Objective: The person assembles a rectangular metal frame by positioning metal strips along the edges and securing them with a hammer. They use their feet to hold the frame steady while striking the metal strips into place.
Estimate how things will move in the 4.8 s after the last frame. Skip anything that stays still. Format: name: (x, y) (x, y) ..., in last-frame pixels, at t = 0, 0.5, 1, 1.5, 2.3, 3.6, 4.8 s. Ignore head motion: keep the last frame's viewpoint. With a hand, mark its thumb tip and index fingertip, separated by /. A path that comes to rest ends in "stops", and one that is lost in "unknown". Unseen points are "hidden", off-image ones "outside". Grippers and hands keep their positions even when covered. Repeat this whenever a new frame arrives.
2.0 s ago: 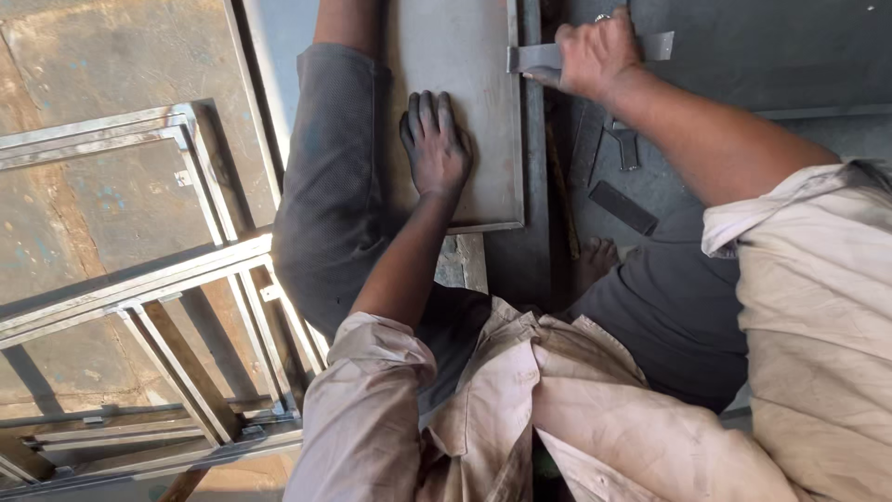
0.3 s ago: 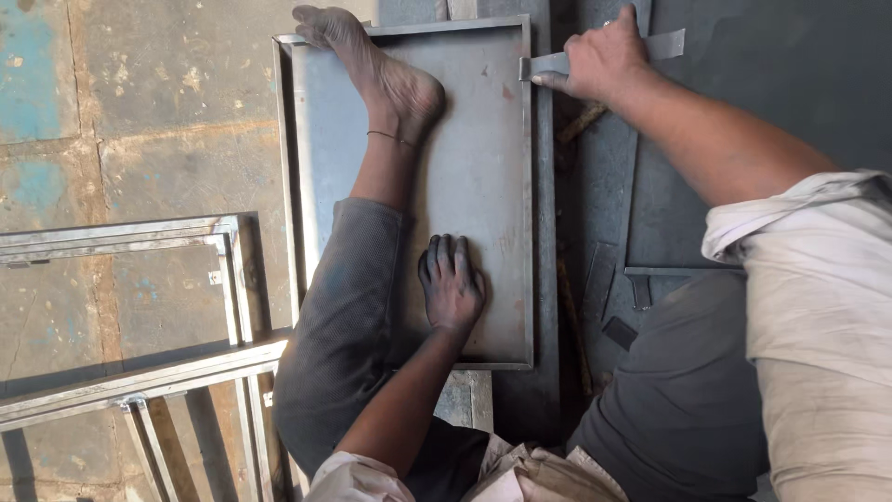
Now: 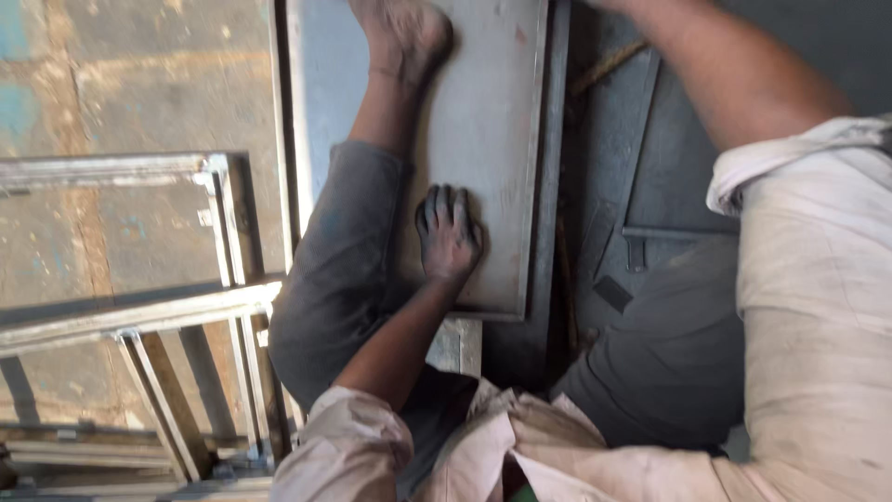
rectangular sheet metal tray: (415, 132) (409, 83) (424, 153) (433, 175) (422, 135) (430, 145) (393, 192)
flat steel bending tool: (623, 61) (622, 70) (621, 79) (619, 153) (607, 196) (565, 305) (558, 300)
left hand: (476, 239)/(462, 205) (476, 247)/(463, 211) (482, 248)/(468, 213) (486, 264)/(472, 227) (480, 221)/(465, 189) (531, 208)/(507, 197) (486, 290)/(484, 277)
right hand: (560, 87)/(608, 65) (575, 90)/(621, 64) (563, 119)/(605, 97) (560, 178)/(611, 154) (548, 257)/(596, 234) (519, 315)/(558, 281) (519, 310)/(556, 278)

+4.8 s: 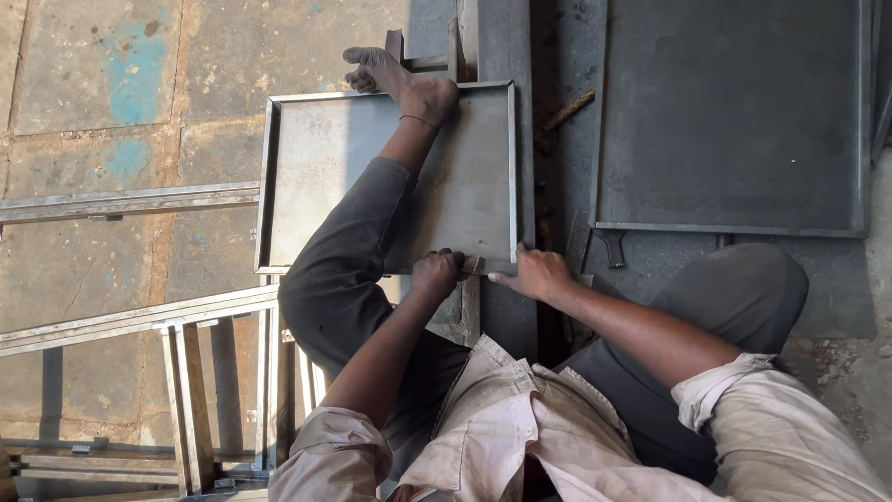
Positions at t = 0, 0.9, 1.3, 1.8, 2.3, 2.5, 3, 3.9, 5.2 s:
rectangular sheet metal tray: (390, 181) (383, 145) (388, 143) (387, 139) (391, 141) (393, 138) (397, 138) (387, 140) (396, 173)
flat steel bending tool: (527, 273) (554, 225) (561, 231) (563, 233) (563, 224) (569, 216) (566, 214) (561, 192) (557, 180)
left hand: (465, 271)/(463, 262) (473, 207)/(463, 181) (473, 208)/(465, 180) (473, 210)/(466, 182) (476, 210)/(469, 183) (476, 209)/(469, 181) (477, 209)/(471, 183) (510, 200)/(500, 206) (513, 176)/(502, 184)
right hand: (494, 280)/(525, 258) (520, 232)/(545, 227) (515, 243)/(546, 233) (516, 246)/(547, 234) (519, 234)/(553, 223) (520, 229)/(554, 216) (522, 221)/(557, 214) (514, 199)/(547, 192) (517, 193)/(547, 184)

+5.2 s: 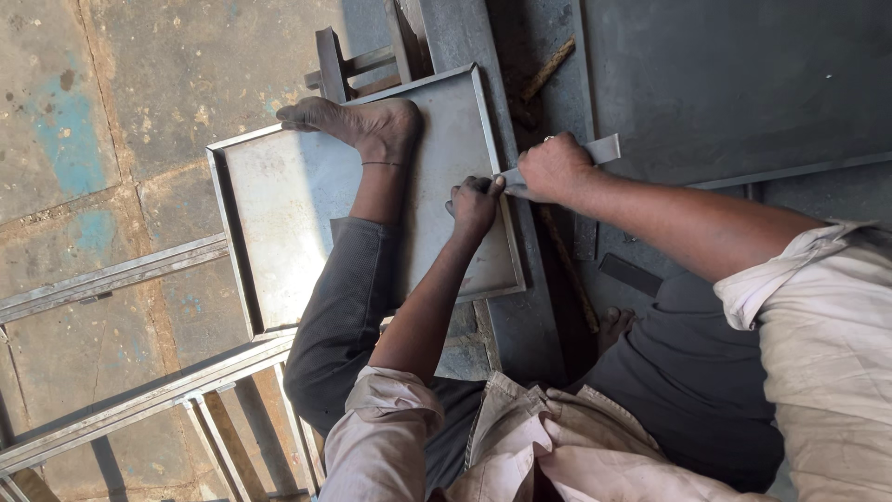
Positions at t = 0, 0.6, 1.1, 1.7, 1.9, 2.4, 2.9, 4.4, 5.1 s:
rectangular sheet metal tray: (365, 202) (345, 172) (345, 191) (322, 183) (339, 208) (346, 203) (344, 192) (329, 145) (360, 165)
flat steel bending tool: (557, 163) (550, 104) (545, 89) (544, 56) (542, 84) (549, 42) (544, 7) (545, 62) (569, 143)
left hand: (502, 164)/(491, 171) (485, 128)/(477, 134) (479, 106)/(472, 118) (480, 98)/(467, 108) (480, 89)/(468, 97) (476, 59)/(465, 69) (478, 51)/(472, 55) (488, 87)/(482, 93) (493, 115)/(482, 119)
right hand: (512, 193)/(545, 168) (497, 140)/(536, 113) (493, 130)/(537, 103) (481, 101)/(525, 73) (486, 118)/(528, 88) (486, 86)/(530, 59) (482, 74)/(526, 48) (493, 108)/(529, 81) (500, 141)/(537, 116)

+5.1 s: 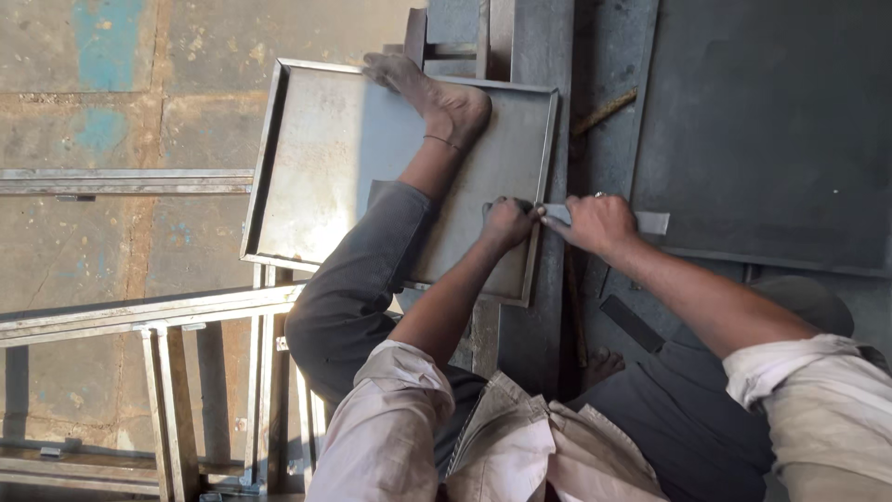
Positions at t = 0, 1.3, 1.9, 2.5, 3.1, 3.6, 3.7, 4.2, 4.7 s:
rectangular sheet metal tray: (404, 181) (416, 137) (412, 136) (503, 97) (504, 117) (521, 96) (520, 93) (528, 91) (512, 90)
flat steel bending tool: (602, 219) (561, 243) (587, 249) hidden hidden hidden hidden hidden hidden
ball-peen hammer with yellowish handle: (576, 307) (576, 307) (576, 307) (652, 308) (733, 310) (726, 326) (742, 327) (695, 324) (708, 284)
left hand: (538, 177)/(525, 179) (515, 190)/(508, 205) (530, 202)/(512, 203) (562, 259)/(550, 235) (569, 252)/(550, 233) (574, 255)/(558, 237) (572, 257)/(559, 238) (571, 248)/(566, 233) (551, 234)/(557, 227)
right hand: (542, 198)/(579, 189) (550, 231)/(559, 247) (574, 237)/(578, 241) (578, 246)/(591, 245) (672, 309)/(671, 310) (666, 320)/(658, 334) (677, 322)/(665, 335) (653, 305)/(638, 331) (653, 271)/(646, 286)

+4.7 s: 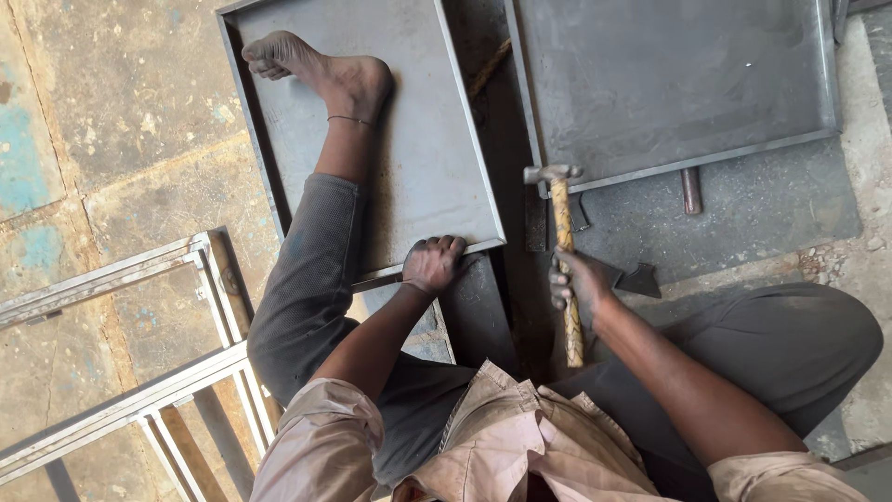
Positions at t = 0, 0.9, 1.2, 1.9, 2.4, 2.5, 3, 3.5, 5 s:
rectangular sheet metal tray: (365, 139) (374, 228) (363, 182) (349, 183) (356, 181) (350, 184) (353, 187) (363, 161) (375, 164)
ball-peen hammer with yellowish handle: (564, 258) (488, 298) (428, 314) (402, 320) (397, 299) (413, 285) (430, 202) (423, 125) (429, 90)
left hand: (455, 252)/(459, 243) (464, 286)/(467, 276) (448, 320)/(446, 316) (422, 312)/(409, 308) (407, 280)/(387, 279) (411, 273)/(383, 276) (430, 210)/(421, 208) (443, 141)/(438, 140) (438, 98)/(421, 84)
right hand: (549, 255)/(549, 270) (483, 291)/(493, 282) (480, 222)/(484, 198) (470, 216)/(476, 192) (462, 254)/(476, 208) (460, 248)/(472, 201) (465, 255)/(469, 206) (473, 239)/(489, 191) (476, 240)/(494, 186)

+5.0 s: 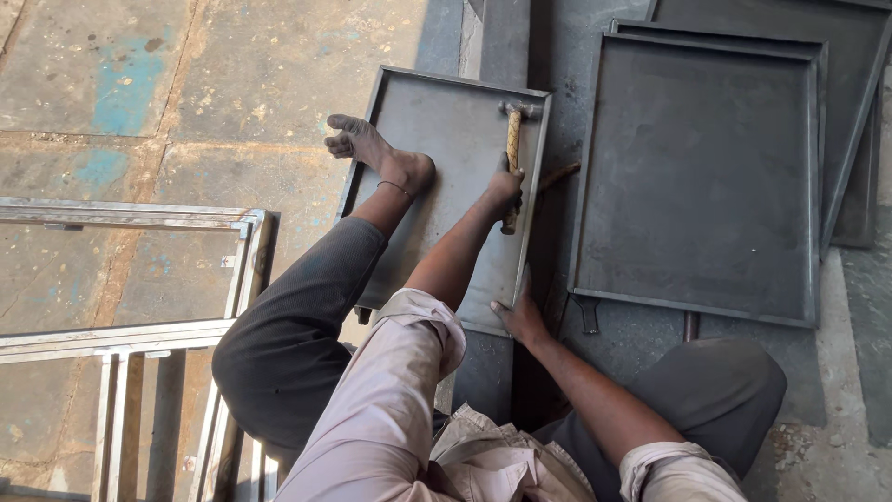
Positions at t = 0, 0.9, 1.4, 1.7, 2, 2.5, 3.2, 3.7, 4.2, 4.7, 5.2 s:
rectangular sheet metal tray: (440, 199) (442, 246) (432, 237) (432, 237) (421, 288) (375, 224) (376, 261) (391, 275) (389, 297) (380, 283) (381, 274)
ball-peen hammer with yellowish handle: (511, 165) (472, 330) (467, 341) (421, 371) (444, 457) (415, 398) (514, 353) (528, 359) stops
short rectangular steel plate: hidden hidden hidden hidden hidden hidden hidden (562, 314) (538, 320) (486, 291) (486, 291)
left hand: (516, 174)/(505, 158) (484, 311)/(463, 291) (477, 327)/(456, 309) (448, 370)/(423, 355) (458, 400)/(447, 393) (439, 388)/(413, 348) (446, 381)/(436, 377) (435, 428)/(423, 419) (433, 423)/(431, 420) (433, 427)/(425, 413) (448, 344)/(440, 358)
right hand: (494, 305)/(529, 265) (495, 328)/(516, 288) (538, 293)/(531, 293) (535, 295)/(531, 298) (498, 365)/(512, 317) (457, 329)/(469, 312) (507, 328)/(520, 321) (543, 322)/(569, 326) (534, 306)/(532, 322) (510, 299)/(518, 297) (562, 355)/(576, 351)

